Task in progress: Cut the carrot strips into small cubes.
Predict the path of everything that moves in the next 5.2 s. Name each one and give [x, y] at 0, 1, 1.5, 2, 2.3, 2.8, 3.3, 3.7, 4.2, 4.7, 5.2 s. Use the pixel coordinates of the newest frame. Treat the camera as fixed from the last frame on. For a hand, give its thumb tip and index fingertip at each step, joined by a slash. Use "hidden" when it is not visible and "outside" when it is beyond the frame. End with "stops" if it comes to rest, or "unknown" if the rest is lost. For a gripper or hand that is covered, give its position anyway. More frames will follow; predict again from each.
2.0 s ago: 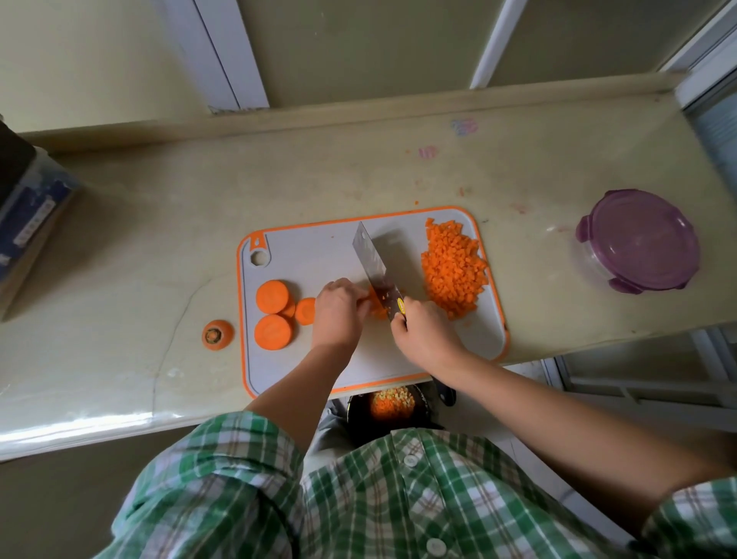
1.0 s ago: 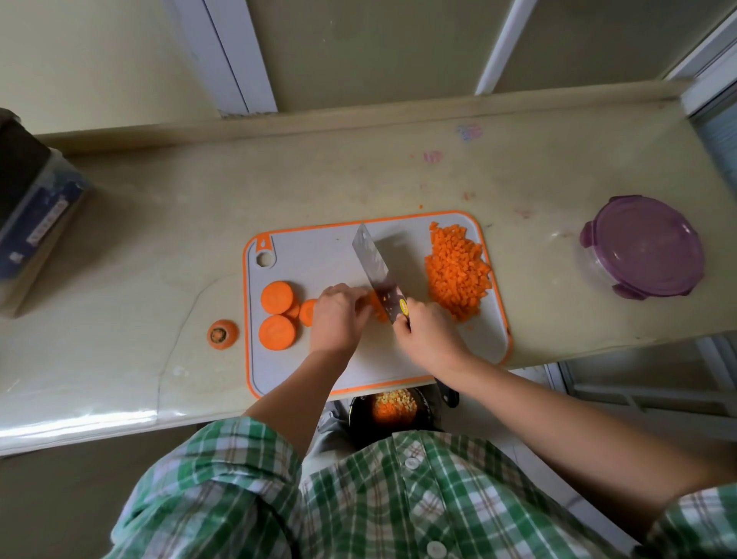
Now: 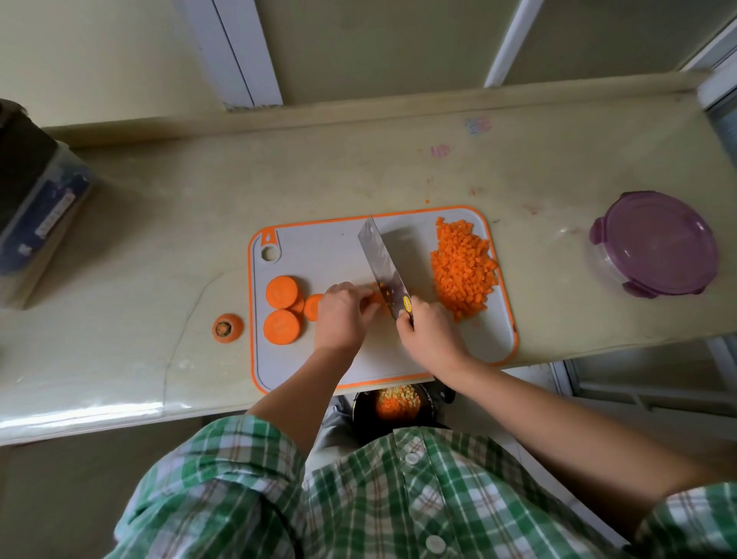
cleaver with black handle: [388, 277] [377, 279] [393, 274] [374, 289] [428, 280] [441, 280] [443, 270] [411, 259] [414, 272] [404, 277] [400, 275]
bunch of carrot strips: [378, 301] [376, 303] [383, 302] [398, 289] hidden hidden hidden hidden hidden hidden hidden
left hand: [373, 302]/[374, 298] [364, 304]/[369, 307] [365, 301]/[373, 300] [342, 321]/[343, 310] [341, 318]/[339, 303] [341, 313]/[339, 297] [363, 295]/[363, 293] [419, 265]/[423, 285] [404, 261]/[417, 280] [395, 273]/[409, 291] [385, 272]/[399, 291]
right hand: [404, 308]/[410, 315] [396, 310]/[400, 316] [405, 302]/[411, 308] [390, 318]/[396, 322] [439, 306]/[442, 316] [451, 305]/[458, 318] [451, 296]/[460, 310] [418, 300]/[426, 283] [436, 277]/[430, 248] [416, 270]/[411, 243] [420, 262]/[418, 240]

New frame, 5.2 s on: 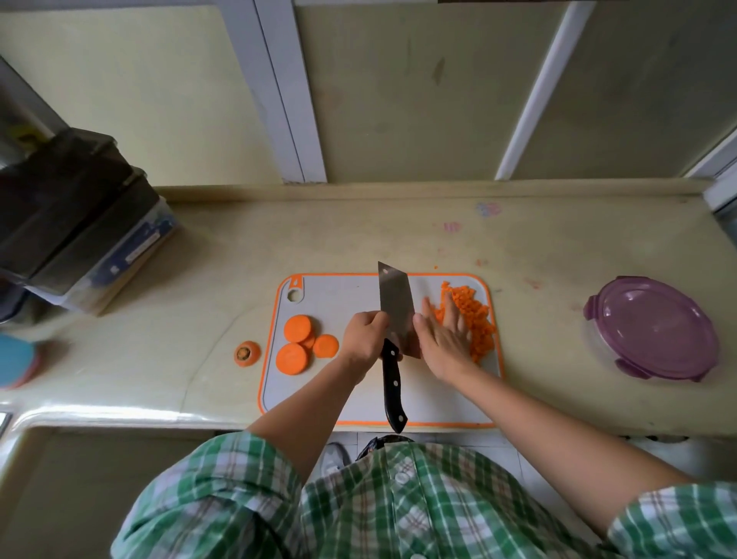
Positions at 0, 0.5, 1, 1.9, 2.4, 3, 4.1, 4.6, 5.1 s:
cleaver with black handle: [396, 323] [380, 309] [367, 324] [401, 327] [406, 320] [399, 317] [398, 309] [404, 311] [406, 315]
thick round carrot slice: [291, 358] [291, 358] [295, 357] [372, 341] [378, 329] [384, 332] stops
left hand: [383, 318]/[394, 337] [377, 318]/[389, 328] [302, 365]/[283, 348] [381, 350]/[363, 325] [386, 341]/[379, 316] [385, 328]/[379, 316] [388, 327]/[381, 318] [394, 325]/[392, 321] [389, 323]/[386, 318]
right hand: [416, 314]/[419, 296] [374, 361]/[375, 313] [372, 347]/[374, 345] [414, 361]/[419, 356] [413, 350]/[414, 349] [409, 346]/[412, 349] [410, 336]/[413, 333] [416, 337]/[418, 338] [419, 343]/[422, 346]

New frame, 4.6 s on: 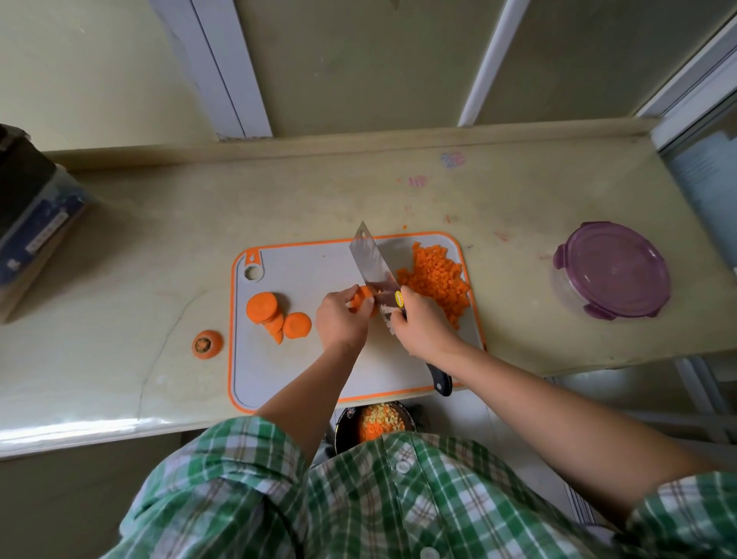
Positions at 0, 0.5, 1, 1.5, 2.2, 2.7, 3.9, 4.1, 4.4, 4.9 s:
cleaver with black handle: [381, 280] [383, 285] [371, 272] [371, 280] [375, 289] [359, 281] [400, 257] [405, 260] [407, 260] [338, 308]
thick round carrot slice: [363, 300] [360, 299] [359, 296] [354, 295] [357, 296] [352, 295] [365, 289] [367, 287] [369, 289] [265, 284]
left hand: [370, 295]/[367, 291] [365, 293]/[360, 289] [360, 289]/[361, 296] [357, 287]/[362, 294] [354, 283]/[362, 298] [343, 281]/[353, 304] [350, 274]/[353, 273] [356, 291]/[364, 264] [359, 290]/[355, 272] [278, 277]/[256, 278]
right hand: [396, 306]/[399, 307] [400, 313]/[403, 315] [387, 296]/[390, 301] [389, 306]/[391, 311] [390, 316]/[394, 320] [373, 306]/[376, 312] [408, 284]/[412, 293] [414, 289]/[421, 296] [416, 287]/[420, 297] [351, 331]/[359, 338]

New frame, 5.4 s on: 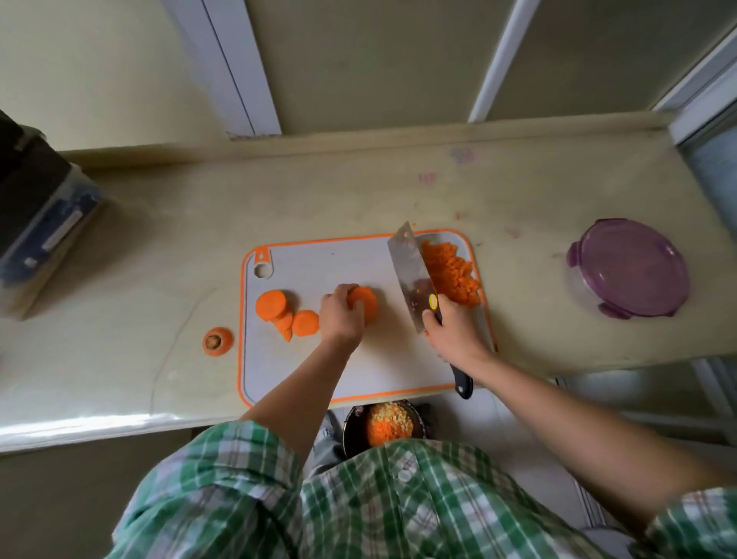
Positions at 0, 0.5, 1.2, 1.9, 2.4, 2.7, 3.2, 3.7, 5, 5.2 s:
cleaver with black handle: [417, 286] [407, 278] [394, 294] [357, 312] [400, 290] [395, 294] [391, 289] [384, 293] stops
thick round carrot slice: [362, 303] [371, 287] [362, 308] [295, 297] [355, 306] [374, 313] stops
left hand: [354, 301]/[354, 287] [363, 296]/[367, 287] [367, 322]/[357, 289] [311, 300]/[283, 287] [368, 312]/[343, 292] [389, 323]/[369, 298] [367, 312]/[358, 308] stops
right hand: [426, 310]/[431, 317] [419, 305]/[424, 313] [408, 319]/[417, 327] [373, 340]/[378, 346] [410, 316]/[420, 325] [412, 321]/[418, 326] [410, 314]/[415, 320] [406, 318]/[411, 324] stops

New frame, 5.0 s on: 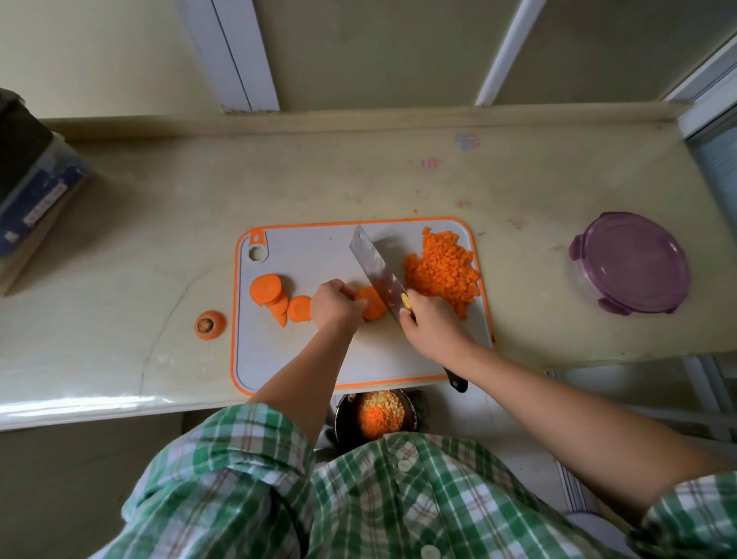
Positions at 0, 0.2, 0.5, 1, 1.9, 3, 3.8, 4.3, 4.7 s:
cleaver with black handle: [383, 279] [381, 283] [375, 282] [380, 275] [373, 285] [364, 283] [367, 288] [363, 286] [360, 285]
right hand: [404, 307]/[407, 313] [402, 311]/[407, 317] [396, 311]/[402, 317] [397, 305]/[404, 312] [391, 318]/[395, 324] [383, 315]/[385, 317] [390, 315]/[393, 321] [382, 317]/[383, 313] [379, 321]/[379, 312]

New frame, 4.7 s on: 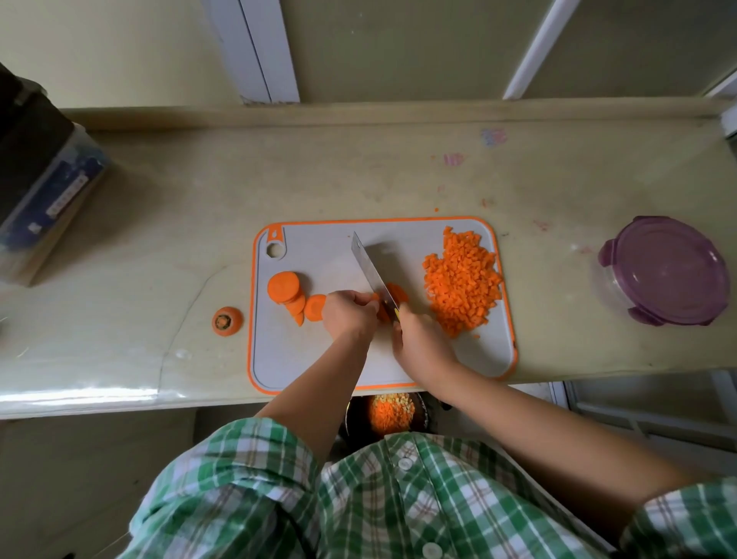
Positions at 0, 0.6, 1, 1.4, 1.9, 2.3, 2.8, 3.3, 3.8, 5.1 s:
cleaver with black handle: [379, 286] [424, 255] [442, 273] [425, 270] [406, 278] [404, 276] [405, 268] [396, 276] stops
left hand: [372, 305]/[376, 302] [369, 294]/[365, 284] [382, 308]/[404, 291] [391, 310]/[385, 287] [381, 305]/[375, 299] [382, 314]/[380, 298] [388, 309]/[378, 287] [384, 308]/[378, 299] [383, 312]/[378, 288] [373, 311]/[369, 290]
right hand: [398, 323]/[398, 314] [429, 284]/[433, 294] [449, 303]/[447, 311] [435, 298]/[442, 307] [420, 308]/[426, 316] [421, 303]/[427, 310] [421, 296]/[427, 303] [418, 299]/[423, 306] [415, 303]/[420, 311] [413, 304]/[419, 312]

